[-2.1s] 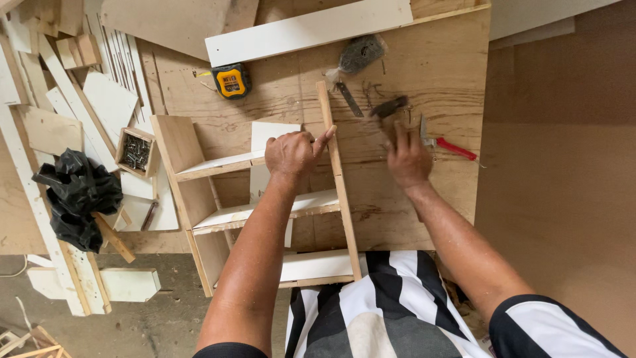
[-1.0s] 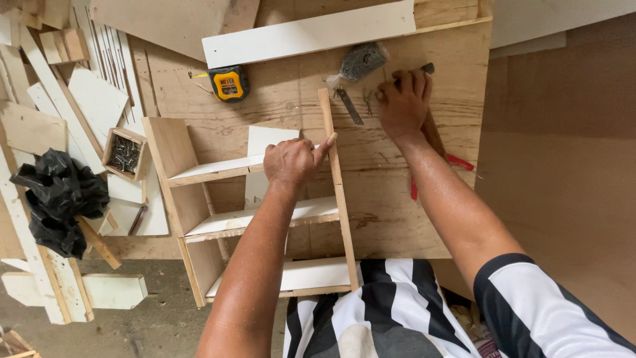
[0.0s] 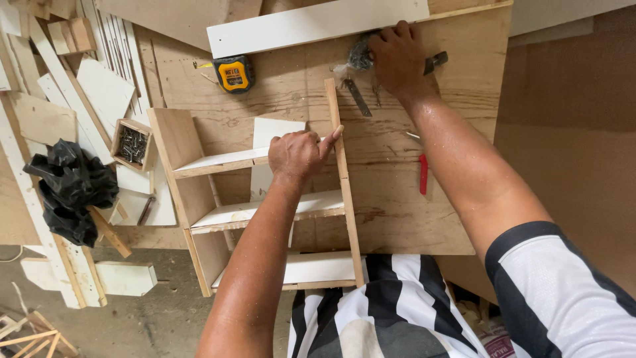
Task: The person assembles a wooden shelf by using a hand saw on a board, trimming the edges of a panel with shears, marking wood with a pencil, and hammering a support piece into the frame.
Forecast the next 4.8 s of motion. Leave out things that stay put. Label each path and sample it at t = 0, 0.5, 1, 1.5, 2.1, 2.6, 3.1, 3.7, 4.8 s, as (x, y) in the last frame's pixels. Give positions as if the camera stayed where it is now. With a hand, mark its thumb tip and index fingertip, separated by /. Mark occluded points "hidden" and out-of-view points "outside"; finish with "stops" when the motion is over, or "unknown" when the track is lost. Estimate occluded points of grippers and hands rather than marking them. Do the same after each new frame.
wooden-handled hammer: (433, 87) (433, 87) (433, 87) (433, 87) (433, 87) (433, 87) (433, 87) (446, 161) (429, 189)
wooden shelf frame: (260, 211) (267, 209) (273, 208) (274, 208) (271, 208) (271, 209) (273, 207) (278, 205) (281, 206)
right hand: (375, 52)/(375, 46) (378, 77)/(379, 71) (356, 144)/(353, 141) (354, 138)/(354, 139) (354, 140)/(354, 141) (350, 142)/(350, 136) (406, 119)/(429, 106) (414, 162)/(418, 142) (389, 186)/(394, 163)

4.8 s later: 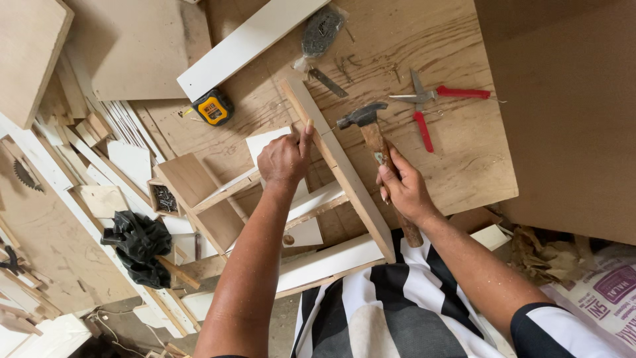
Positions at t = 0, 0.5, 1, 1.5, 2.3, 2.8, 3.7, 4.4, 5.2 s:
wooden-handled hammer: (386, 167) (381, 170) (384, 171) (392, 170) (386, 178) (392, 170) (381, 178) (410, 143) (329, 228)
wooden shelf frame: (284, 217) (284, 218) (286, 217) (285, 217) (286, 217) (285, 217) (289, 216) (279, 223) (270, 246)
white shelf board: (248, 179) (248, 180) (251, 179) (249, 180) (247, 180) (244, 181) (244, 182) (210, 205) (166, 258)
left hand: (312, 127)/(300, 153) (313, 127)/(301, 153) (314, 129)/(303, 156) (314, 129)/(303, 156) (309, 126)/(303, 151) (311, 125)/(303, 150) (311, 125)/(307, 149) (305, 145)/(297, 137) (223, 220)/(170, 214)
right hand: (381, 167)/(382, 141) (379, 170)/(380, 143) (383, 167)/(380, 146) (384, 167)/(382, 150) (383, 172)/(384, 147) (385, 169)/(385, 144) (383, 170)/(383, 146) (403, 151)/(419, 129) (284, 197)/(282, 194)

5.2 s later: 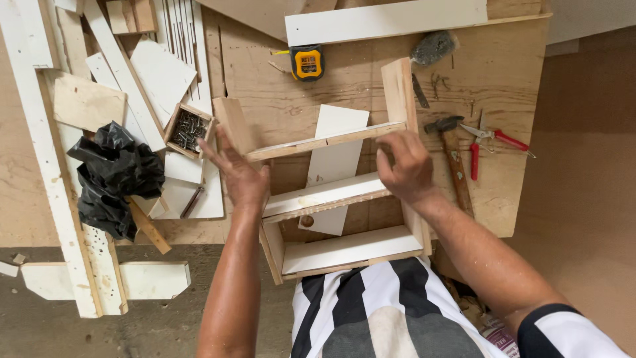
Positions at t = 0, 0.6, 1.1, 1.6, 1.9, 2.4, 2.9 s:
wooden shelf frame: (333, 197) (333, 188) (338, 194) (333, 193) (335, 193) (339, 188) (342, 186)
white shelf board: (326, 141) (295, 140) (284, 142) (267, 131) (267, 131) (270, 128) (292, 90)
white panel with round hole: (333, 167) (333, 167) (332, 161) (290, 78) (274, 24) outside outside
left hand: (264, 162)/(222, 126) (252, 179)/(251, 174) (258, 188)/(244, 170) (257, 183)/(242, 162) (257, 184)/(244, 164) (260, 181)/(251, 161) (259, 177)/(259, 167)
right hand: (382, 148)/(380, 146) (344, 91)/(328, 87) (351, 112)/(313, 136) (321, 59)/(279, 81) outside (336, 138)/(297, 118) (336, 94)/(330, 84)

